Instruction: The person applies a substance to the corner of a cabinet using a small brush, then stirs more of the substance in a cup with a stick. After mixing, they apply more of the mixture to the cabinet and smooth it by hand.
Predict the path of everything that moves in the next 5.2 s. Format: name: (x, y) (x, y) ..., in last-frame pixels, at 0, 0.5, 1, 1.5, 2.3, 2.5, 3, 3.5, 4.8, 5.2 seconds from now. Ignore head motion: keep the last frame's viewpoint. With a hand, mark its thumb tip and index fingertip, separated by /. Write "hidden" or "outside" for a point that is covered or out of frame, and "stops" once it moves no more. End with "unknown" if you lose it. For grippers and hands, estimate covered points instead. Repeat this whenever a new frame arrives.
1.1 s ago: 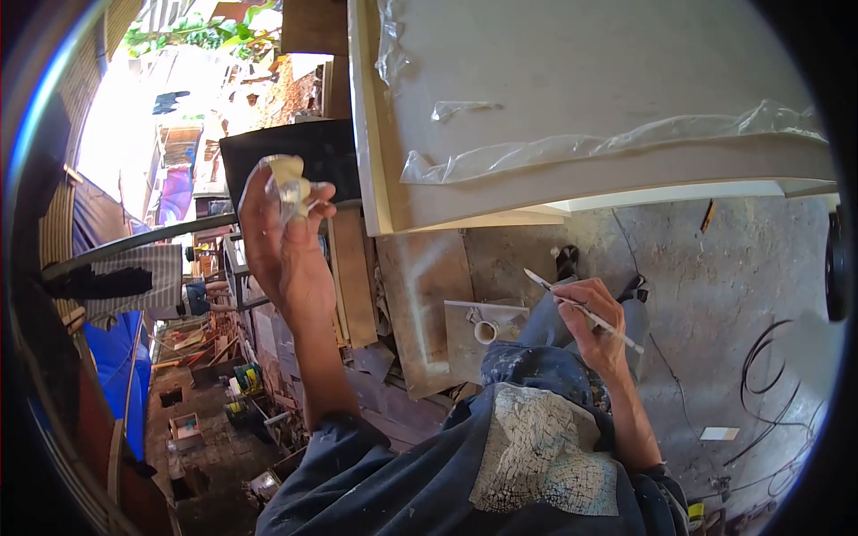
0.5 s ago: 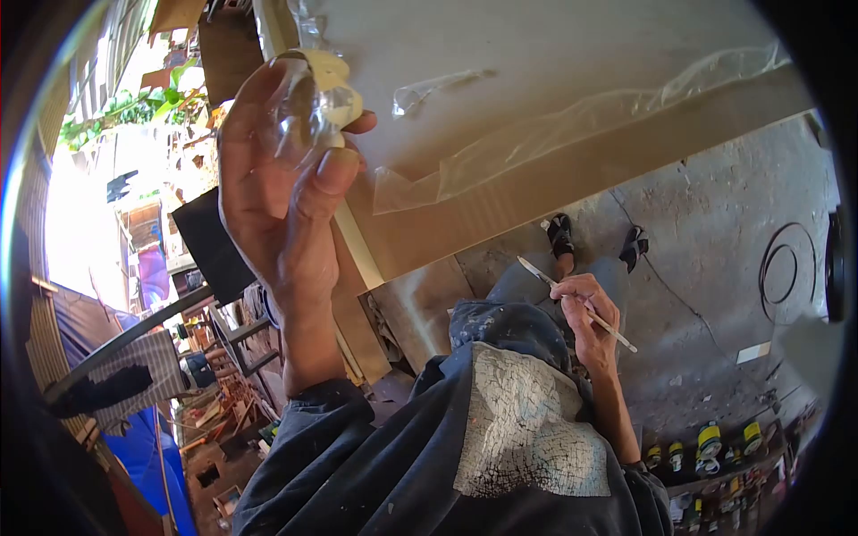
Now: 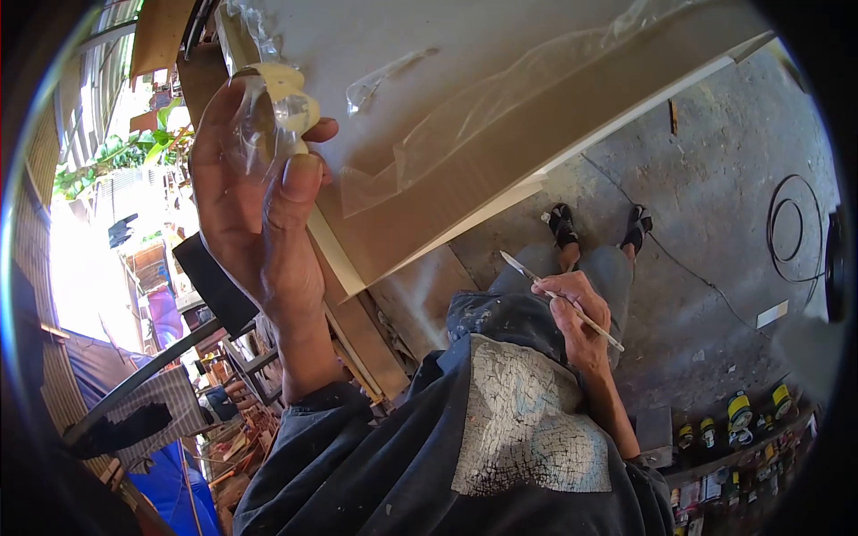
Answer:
small clear plastic cup with cream paste: (272, 115) (245, 132) (281, 121) (343, 112) (346, 112) (346, 112) hidden hidden hidden hidden
small thin paintbrush: (562, 300) (580, 245) (572, 231) (579, 231) (668, 251) (703, 248) (699, 243) (705, 252) (697, 257) (693, 256)
left hand: (268, 156)/(233, 88) (251, 180)/(209, 110) (275, 167)/(246, 86) (370, 143)/(294, 79) (416, 473)/(382, 426) (549, 260)/(536, 258) (483, 213)/(456, 225) (484, 211)/(456, 227) stops
right hand: (555, 298)/(544, 286) (575, 237)/(568, 231) (565, 222)/(559, 218) (574, 222)/(567, 220) (663, 243)/(656, 241) (701, 244)/(695, 243) (697, 239)/(692, 239) (703, 246)/(698, 246) (695, 254)/(689, 254) (690, 252)/(685, 253)

